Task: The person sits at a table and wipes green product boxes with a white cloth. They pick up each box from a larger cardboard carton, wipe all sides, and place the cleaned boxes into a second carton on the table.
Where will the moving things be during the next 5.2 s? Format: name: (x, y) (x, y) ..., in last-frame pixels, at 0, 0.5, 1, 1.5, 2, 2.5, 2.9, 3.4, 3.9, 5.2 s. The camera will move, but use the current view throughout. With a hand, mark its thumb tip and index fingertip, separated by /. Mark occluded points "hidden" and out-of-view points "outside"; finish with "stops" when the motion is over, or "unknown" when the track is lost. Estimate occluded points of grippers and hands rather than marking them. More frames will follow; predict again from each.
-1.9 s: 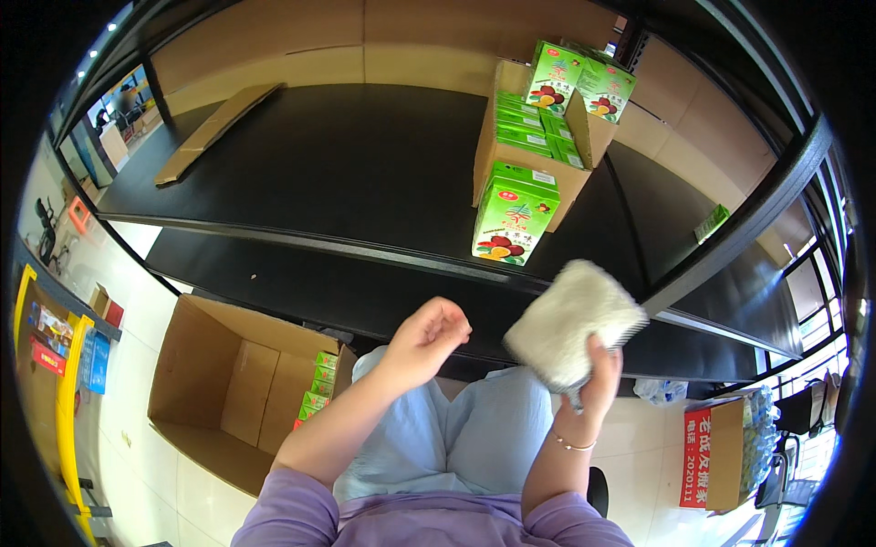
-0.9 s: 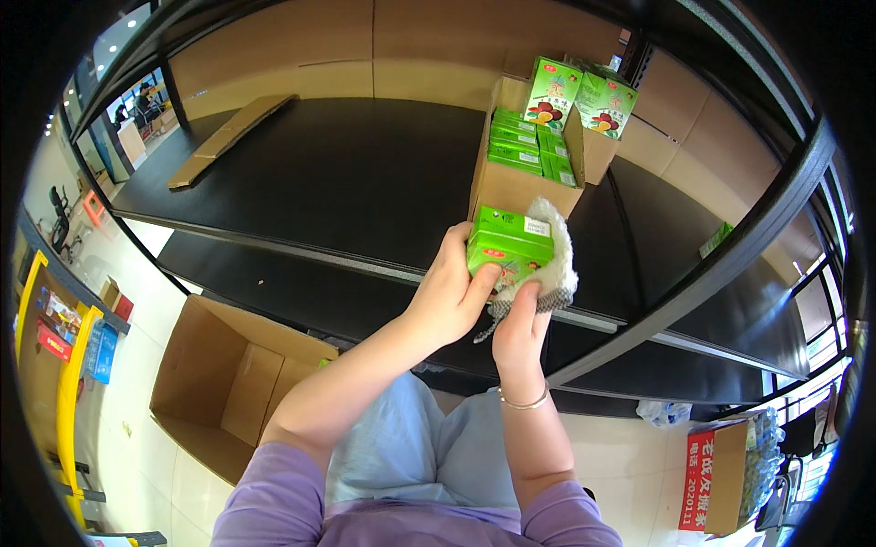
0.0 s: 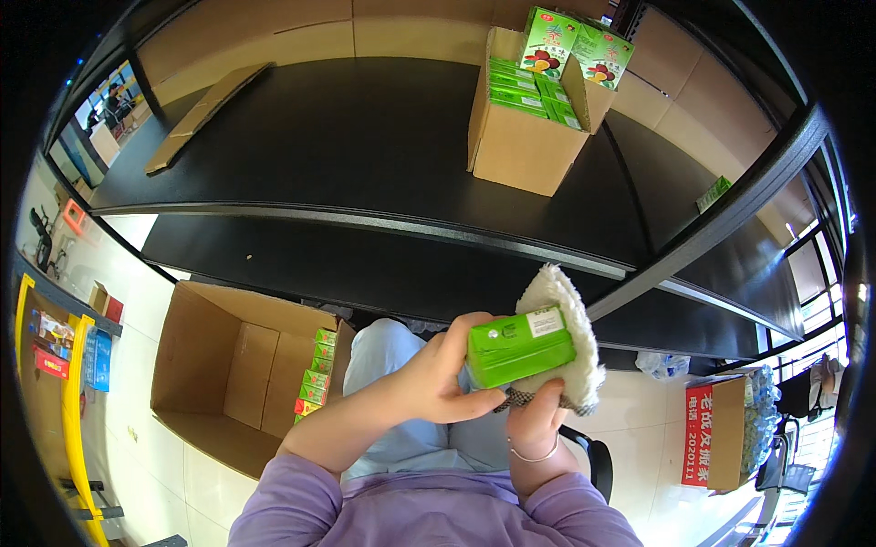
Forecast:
white cloth with checkered trim: (568, 335) (554, 334) (517, 380) (535, 424) (565, 391) (486, 388) (490, 407) (507, 382) (517, 378) (482, 366)
green drink box: (520, 347) (506, 373) (482, 394) (489, 401) (499, 392) (465, 333) (462, 340) (463, 344) (485, 337) (481, 321)
left hand: (499, 398)/(496, 321) (489, 436)/(516, 320) (477, 430)/(507, 336) (473, 457)/(520, 351) (455, 477)/(516, 335) (392, 377)/(486, 304) (367, 336)/(497, 300) (385, 346)/(486, 297) (470, 376)/(484, 293) (435, 284)/(498, 297)
right hand: (546, 380)/(548, 324) (534, 383)/(549, 309) (485, 416)/(504, 368) (535, 459)/(533, 469) (585, 416)/(581, 398) (452, 425)/(432, 417) (476, 446)/(460, 442) (497, 422)/(483, 412) (484, 388)/(506, 365) (465, 427)/(459, 386)

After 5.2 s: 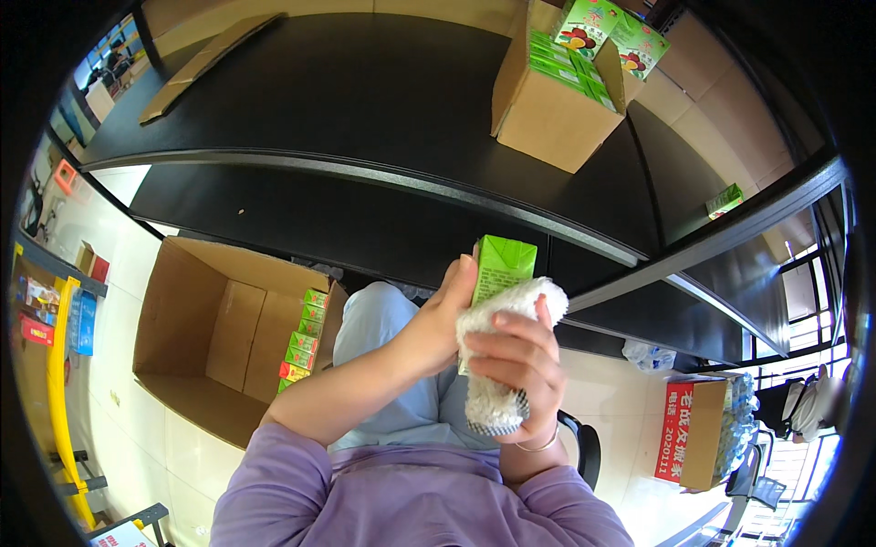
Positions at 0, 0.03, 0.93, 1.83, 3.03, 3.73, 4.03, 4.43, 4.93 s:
white cloth with checkered trim: (501, 342) (500, 345) (538, 345) (515, 310) (504, 348) (514, 337) (530, 318) (508, 360) (516, 372)
green drink box: (498, 294) (497, 294) (509, 305) (481, 296) (496, 288) (493, 336) (490, 319) (474, 293) (487, 293)
left hand: (453, 249)/(515, 271) (454, 247)/(515, 270) (494, 279)/(496, 277) (466, 253)/(506, 266) (457, 244)/(491, 258) (497, 275)/(512, 288) (480, 274)/(496, 276) (466, 255)/(476, 243) (501, 336)/(471, 246)
right hand: (479, 407)/(475, 362) (479, 412)/(473, 368) (512, 370)/(520, 347) (498, 356)/(480, 300) (477, 388)/(462, 342) (517, 350)/(508, 303) (504, 352)/(496, 313) (490, 404)/(476, 397) (507, 379)/(519, 358)

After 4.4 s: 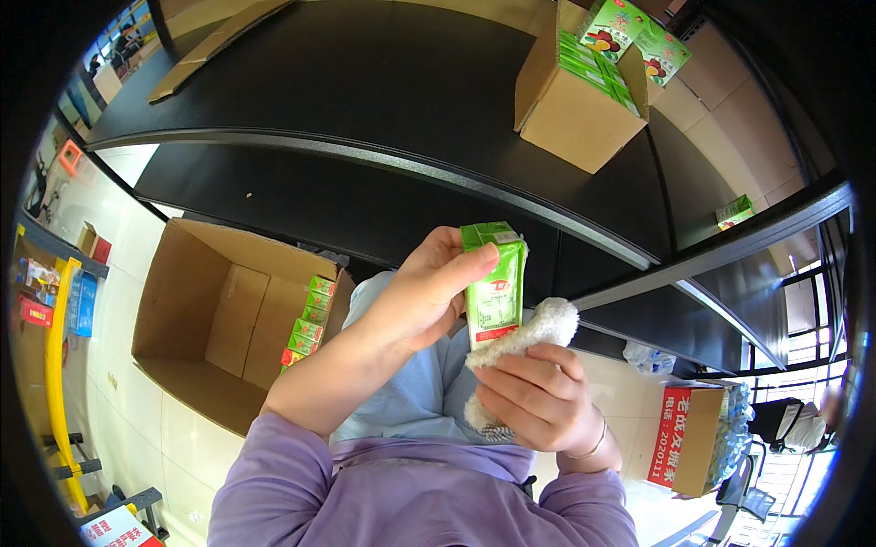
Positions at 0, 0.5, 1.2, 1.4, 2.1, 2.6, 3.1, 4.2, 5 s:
white cloth with checkered trim: (523, 356) (531, 368) (535, 395) (567, 396) (559, 393) (561, 386) (550, 361) (548, 363) (541, 357)
green drink box: (494, 287) (509, 288) (520, 325) (557, 331) (551, 327) (549, 326) (524, 315) (519, 344) (509, 338)
left hand: (490, 249)/(496, 237) (521, 332)/(495, 240) (540, 397)/(501, 272) (529, 377)/(523, 291) (518, 364)/(526, 291) (513, 360)/(519, 288) (514, 351)/(500, 284) (506, 360)/(517, 284) (511, 338)/(503, 280)
right hand: (503, 399)/(491, 392) (521, 375)/(536, 355) (516, 369)/(567, 344) (546, 364)/(614, 335) (540, 356)/(599, 322) (548, 357)/(595, 319) (528, 356)/(572, 293) (524, 369)/(551, 280) (513, 360)/(546, 282)

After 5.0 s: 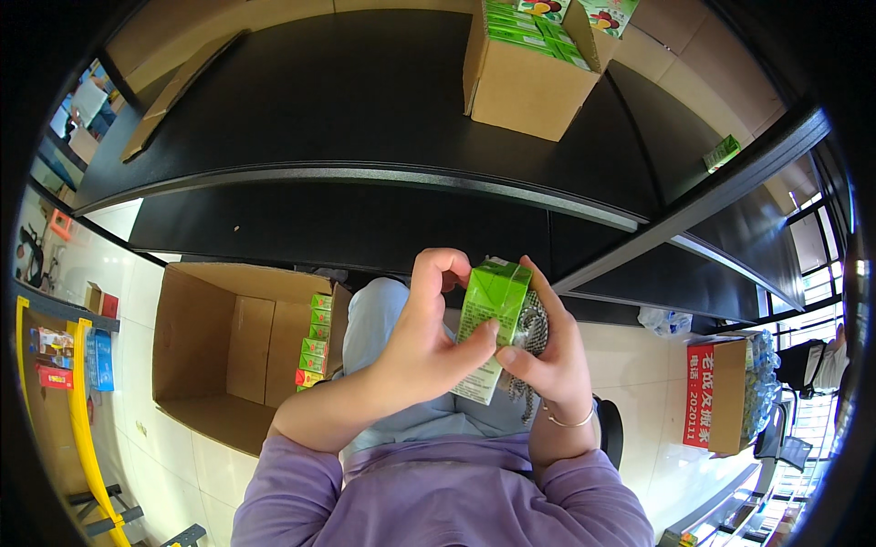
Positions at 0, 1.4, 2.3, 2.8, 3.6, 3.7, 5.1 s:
white cloth with checkered trim: (530, 342) (538, 303) (626, 75) (526, 16) (518, 29) (512, 19) (633, 90)
green drink box: (490, 328) (508, 232) outside outside outside outside outside
left hand: (491, 328)/(470, 270) (480, 287)/(467, 176) (558, 18)/outside outside outside outside (308, 198)/(306, 201)
right hand: (498, 350)/(525, 263) (516, 296)/(544, 244) (595, 42)/(613, 37) (519, 29)/outside (513, 9)/(527, 11) (518, 16)/(520, 16) (646, 64)/(652, 69)

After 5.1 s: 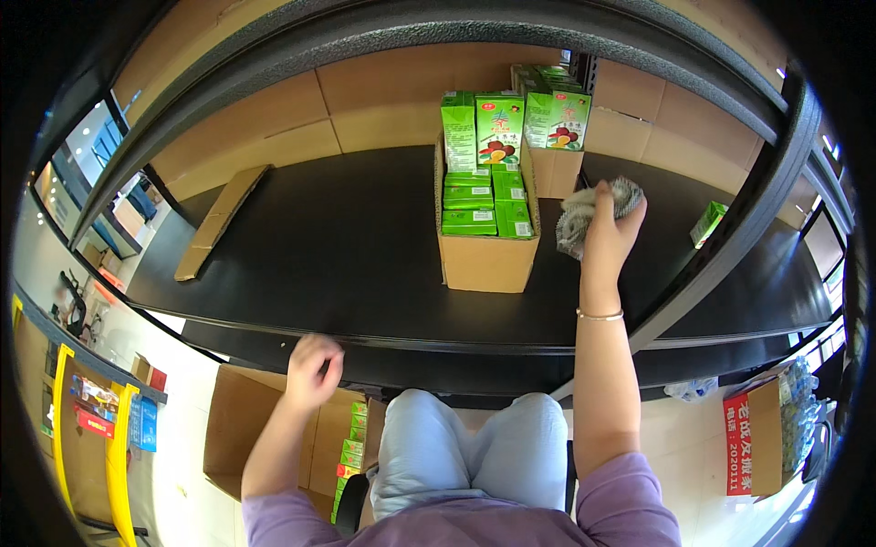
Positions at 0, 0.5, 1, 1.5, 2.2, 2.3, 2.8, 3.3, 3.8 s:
white cloth with checkered trim: (594, 216) (570, 254) stops
green drink box: (357, 433) (357, 433) (357, 433) (357, 433) (357, 433) (357, 433) (358, 434) (338, 427) (339, 424)
left hand: (338, 353)/(336, 356) (330, 502)/(325, 503) (354, 527)/(353, 525) (355, 486)/(350, 484) (368, 452)/(363, 450) (367, 450)/(364, 450) (365, 443)/(356, 439) (338, 436)/(339, 429) (342, 435)/(336, 422)
right hand: (601, 187)/(612, 183) (586, 284)/(583, 270) (406, 430)/(402, 425) (343, 448)/(344, 442) (375, 459)/(375, 440) (378, 456)/(377, 437) (377, 447)/(379, 438) (356, 441)/(360, 427) (349, 435)/(352, 420)

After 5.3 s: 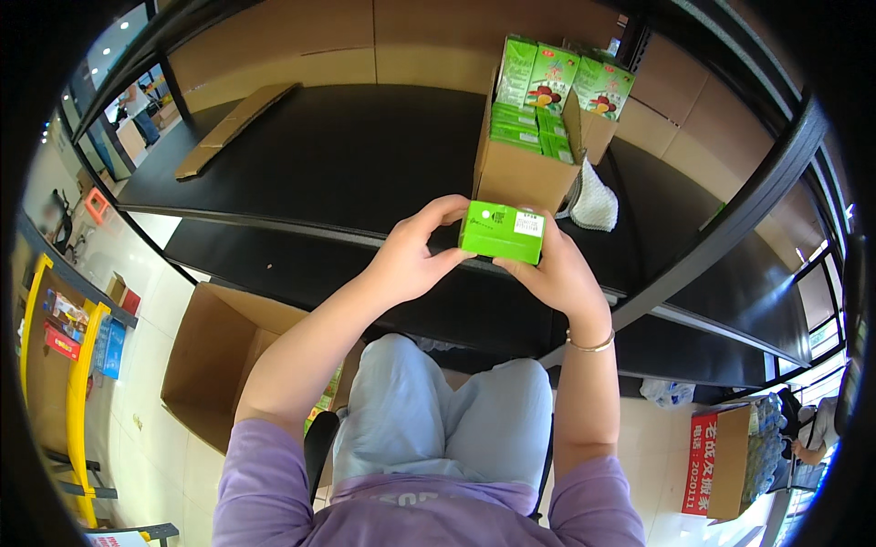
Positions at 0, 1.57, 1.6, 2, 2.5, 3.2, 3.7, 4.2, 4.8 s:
white cloth with checkered trim: (593, 201) (598, 205) (599, 206) (603, 231) (569, 350) (464, 342) (446, 342) (483, 346) (610, 298)
green drink box: (502, 232) (503, 202) stops
left hand: (470, 254)/(468, 202) (551, 273)/(561, 258) (551, 272)/(561, 258) (552, 276)/(562, 265) (530, 325)/(525, 264) (450, 309)/(451, 305) (436, 317)/(464, 314) (469, 341)/(471, 343) (466, 269)/(467, 261)
right hand: (504, 260)/(516, 215) (561, 214)/(591, 181) (562, 221)/(591, 185) (586, 254)/(594, 239) (599, 346)/(589, 320) (489, 360)/(499, 320) (481, 345)/(504, 301) (506, 354)/(503, 330) (610, 323)/(626, 293)

